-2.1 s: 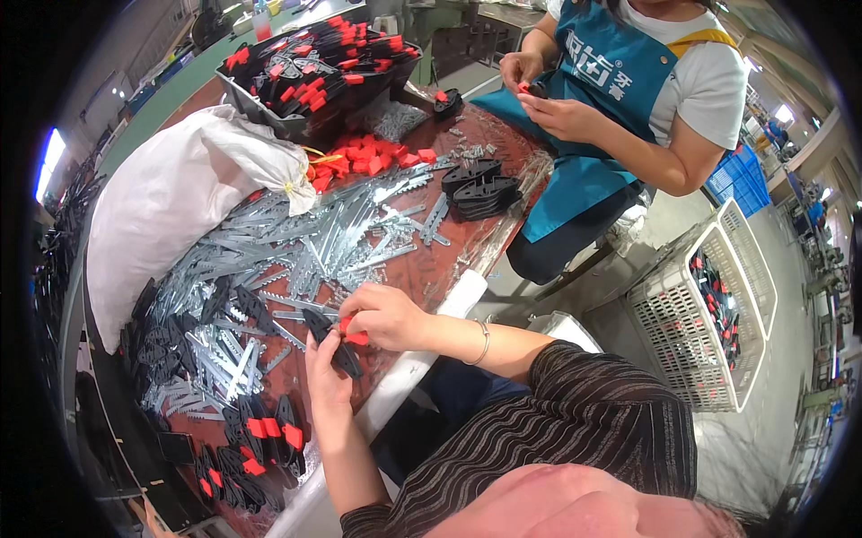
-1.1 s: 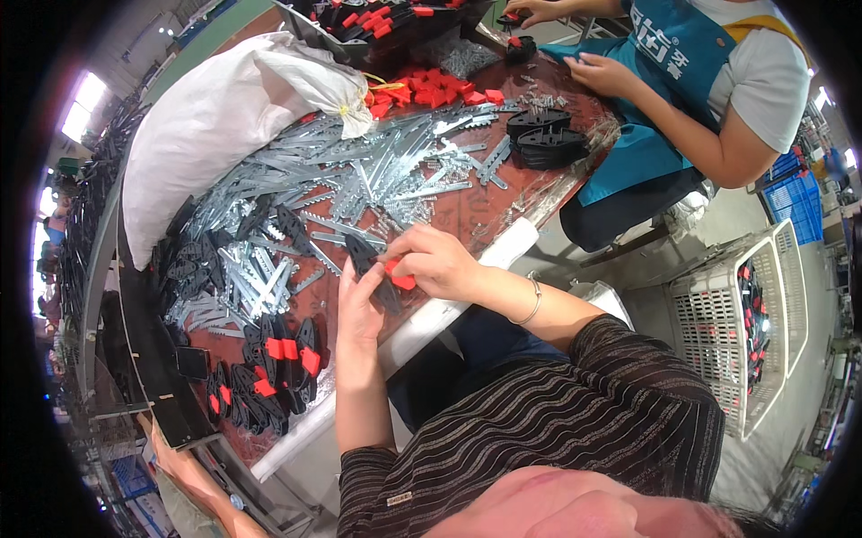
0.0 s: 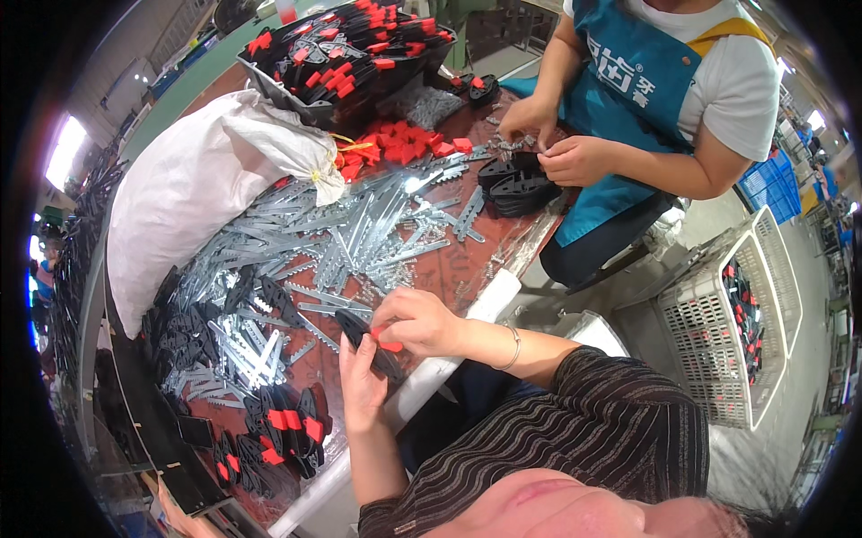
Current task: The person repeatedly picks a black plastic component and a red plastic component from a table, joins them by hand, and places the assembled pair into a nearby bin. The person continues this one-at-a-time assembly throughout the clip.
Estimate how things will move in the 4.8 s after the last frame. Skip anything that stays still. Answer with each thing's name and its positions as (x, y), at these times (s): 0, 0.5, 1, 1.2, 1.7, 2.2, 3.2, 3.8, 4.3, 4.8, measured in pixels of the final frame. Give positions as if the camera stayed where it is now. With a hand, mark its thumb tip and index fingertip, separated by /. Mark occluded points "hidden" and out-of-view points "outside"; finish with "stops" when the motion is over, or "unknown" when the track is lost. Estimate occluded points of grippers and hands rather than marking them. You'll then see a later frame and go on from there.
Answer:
black oval plastic component: (368, 343) (358, 340) (384, 340) (384, 341) (387, 343) (409, 339) (254, 453) (262, 457) stops
red plastic clip: (388, 340) (380, 329) (400, 326) (406, 327) (409, 334) (435, 348) (264, 448) (271, 450) stops
black oval plastic component: (279, 300) (279, 300) (279, 300) (279, 300) (279, 300) (279, 300) (279, 300) (279, 300) (257, 289) (367, 314)
small metal spring: hidden hidden hidden hidden hidden hidden hidden (431, 293) (430, 299) (408, 304)
left hand: (365, 334)/(364, 315) (368, 331)/(348, 306) (390, 337)/(368, 313) (387, 335)/(366, 312) (391, 339)/(362, 315) (438, 346)/(392, 312) (260, 448)/(232, 444) (283, 354)/(265, 347) (275, 300)/(262, 295) (375, 318)/(367, 300)
right hand: (393, 333)/(386, 336) (384, 334)/(382, 317) (400, 326)/(398, 313) (406, 329)/(403, 318) (408, 339)/(406, 326) (402, 302)/(375, 313) (465, 277)/(453, 272) (433, 295)/(429, 286) (432, 300)/(437, 294) (417, 303)/(417, 293)

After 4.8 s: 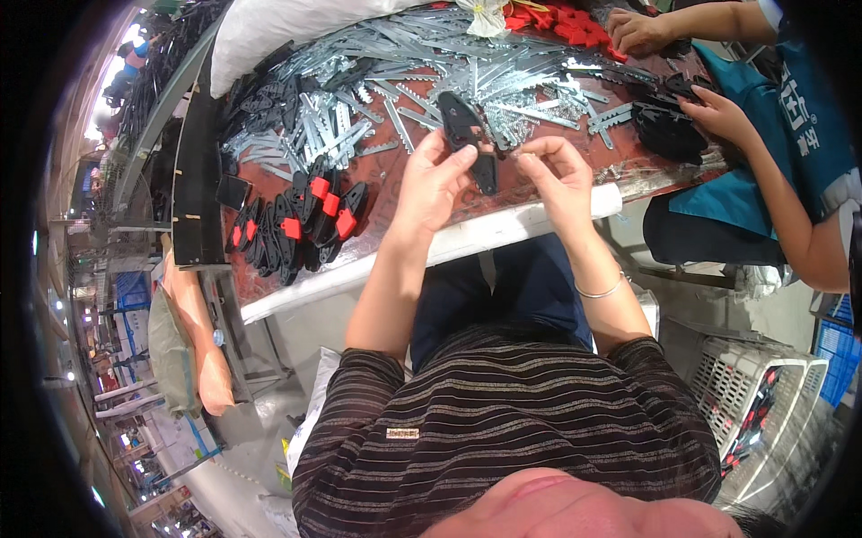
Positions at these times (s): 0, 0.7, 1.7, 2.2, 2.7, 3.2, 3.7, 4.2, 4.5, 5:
black oval plastic component: (467, 140) (477, 140) (453, 132) (459, 135) (451, 139) (448, 141) (449, 136) (452, 136) (455, 140) (450, 143)
red plastic clip: hidden hidden hidden hidden hidden hidden hidden (560, 21) (506, 133) (485, 132)
small metal spring: (512, 155) (491, 140) (465, 140) (466, 146) hidden hidden hidden hidden hidden hidden
left hand: (472, 148)/(474, 129) (479, 153)/(480, 130) (456, 154)/(456, 135) (459, 158)/(464, 141) (455, 143)/(455, 130) (456, 137)/(454, 129) (456, 133)/(455, 125) (459, 133)/(460, 123) (467, 135)/(462, 125) (465, 137)/(452, 116)
right hand: (521, 158)/(526, 151) (497, 148)/(504, 146) (469, 148)/(474, 144) (468, 156)/(475, 154) (545, 157)/(553, 147) (601, 171)/(604, 161) (599, 46)/(599, 43) (556, 24)/(561, 8) (515, 129)/(516, 116) (484, 136)/(500, 124)

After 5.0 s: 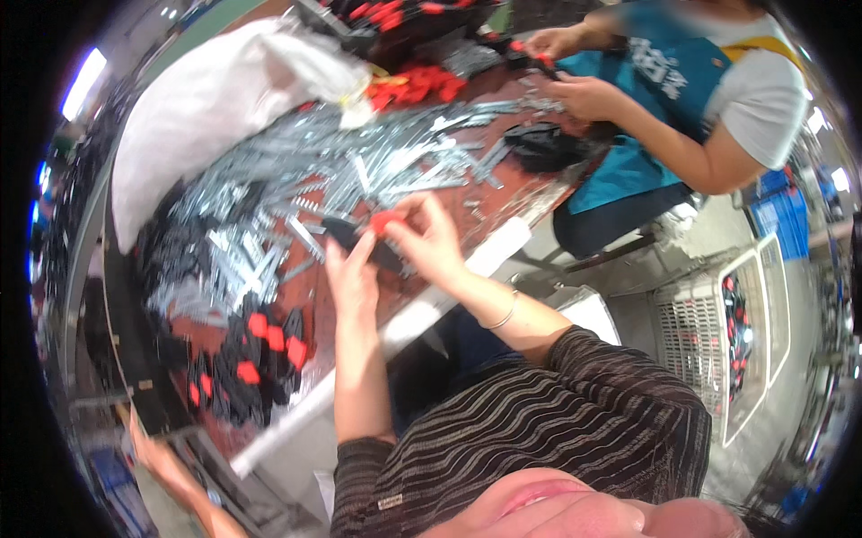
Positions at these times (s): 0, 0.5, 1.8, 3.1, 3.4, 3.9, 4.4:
black oval plastic component: (361, 245) (357, 242) (377, 239) (408, 324) (375, 350) (309, 332) (281, 320)
red plastic clip: (387, 222) (386, 225) (396, 222) (423, 322) (382, 342) (320, 335) (287, 319)
left hand: (370, 233)/(351, 217) (369, 236)/(350, 221) (380, 228)/(371, 215) (419, 320)/(392, 290) (363, 349)/(347, 331) (268, 306)/(247, 320) (260, 306)/(239, 311)
right hand: (388, 226)/(397, 209) (387, 229)/(391, 216) (400, 229)/(404, 216) (405, 289)/(390, 265) (379, 349)/(370, 339) (307, 335)/(313, 325) (282, 320)/(290, 305)

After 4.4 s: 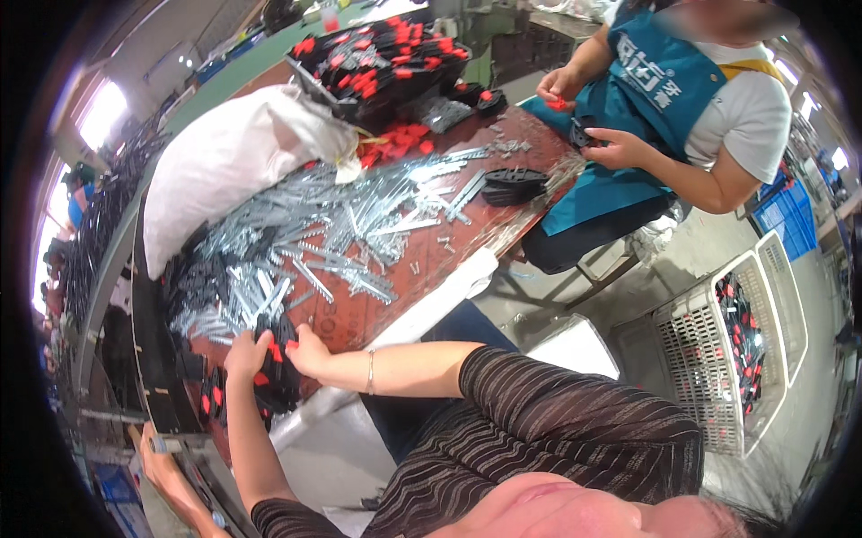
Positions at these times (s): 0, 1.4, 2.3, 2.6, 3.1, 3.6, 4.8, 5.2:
black oval plastic component: (287, 347) (301, 332) hidden hidden hidden hidden hidden hidden
red plastic clip: (292, 347) (297, 321) hidden hidden hidden hidden hidden hidden
stack of black and red assembled parts: (275, 363) (303, 350) (307, 337) (300, 325) (315, 343) (329, 337) (327, 333) (339, 323)
left hand: (269, 334)/(252, 339) (287, 351)/(277, 340) (287, 315)/(300, 312) (284, 330)/(295, 308) (284, 335)/(279, 320) (287, 338)/(291, 320) (315, 328)/(317, 314) (318, 315)/(328, 300)
right hand: (288, 347)/(296, 336) (290, 328)/(292, 321) (298, 324)/(295, 316) (298, 341)/(307, 290) (340, 353)/(304, 310) (346, 358)/(321, 295) (342, 351)/(321, 293) (357, 343)/(335, 281)

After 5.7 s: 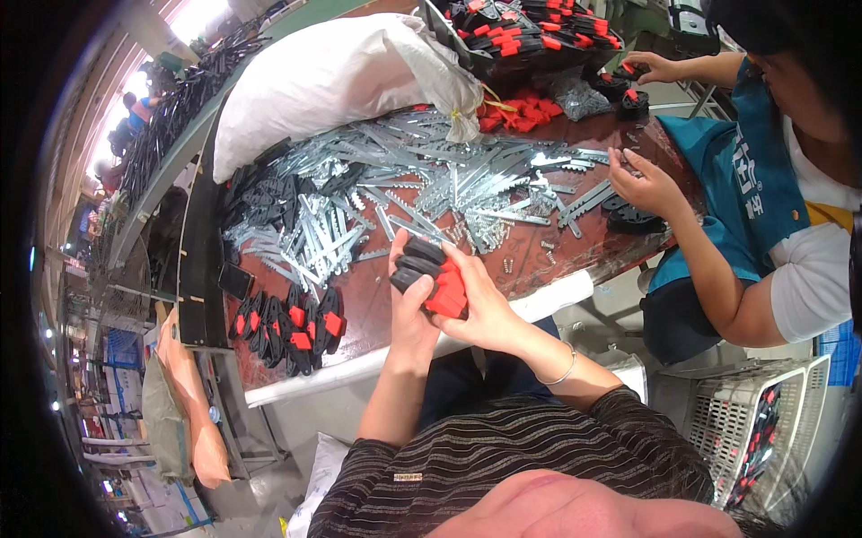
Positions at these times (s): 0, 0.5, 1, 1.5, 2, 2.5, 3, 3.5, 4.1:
stack of black and red assembled parts: (431, 278) (430, 283) (442, 277) (441, 288) (440, 291) (437, 298) (444, 298) (447, 303) (460, 322)
left hand: (427, 280)/(406, 236) (422, 276)/(406, 243) (415, 283)/(448, 259) (409, 279)/(442, 260) (413, 285)/(442, 265) (405, 285)/(438, 269) (415, 292)/(447, 272) (424, 297)/(430, 269) (425, 307)/(445, 278)
right hand: (440, 321)/(450, 244) (432, 322)/(450, 250) (439, 313)/(463, 249) (442, 310)/(469, 247) (436, 303)/(456, 249) (438, 298)/(454, 249) (440, 305)/(452, 260) (438, 326)/(464, 261) (474, 356)/(465, 285)

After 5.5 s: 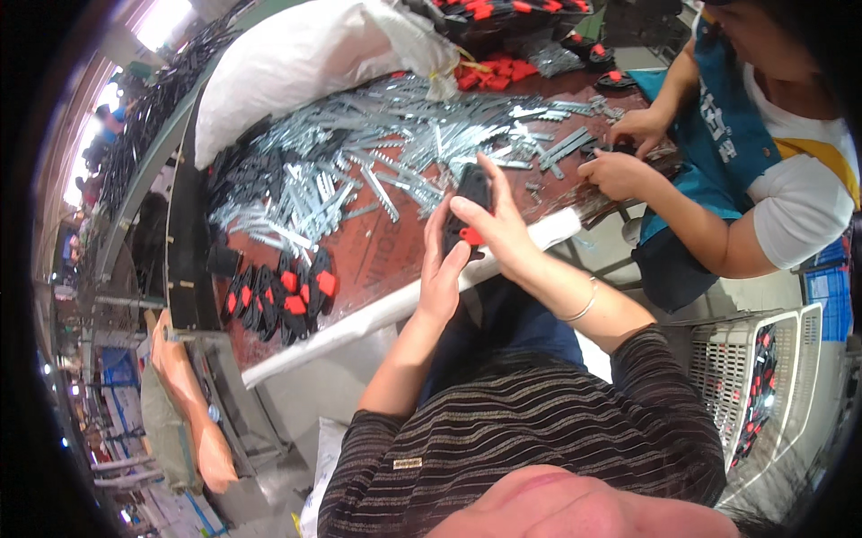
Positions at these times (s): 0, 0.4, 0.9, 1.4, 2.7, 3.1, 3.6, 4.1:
stack of black and red assembled parts: (467, 215) (458, 190) (451, 31) hidden outside outside outside hidden
left hand: (461, 246)/(445, 207) (452, 213)/(437, 176) (409, 167)/(381, 141) (431, 183)/(411, 157) (448, 192)/(435, 167) (450, 190)/(436, 163) (446, 183)/(430, 159) (385, 202)/(376, 192)
right hand: (454, 208)/(478, 163) (453, 192)/(469, 138) (438, 17)/outside outside outside outside outside (384, 152)/(379, 120)

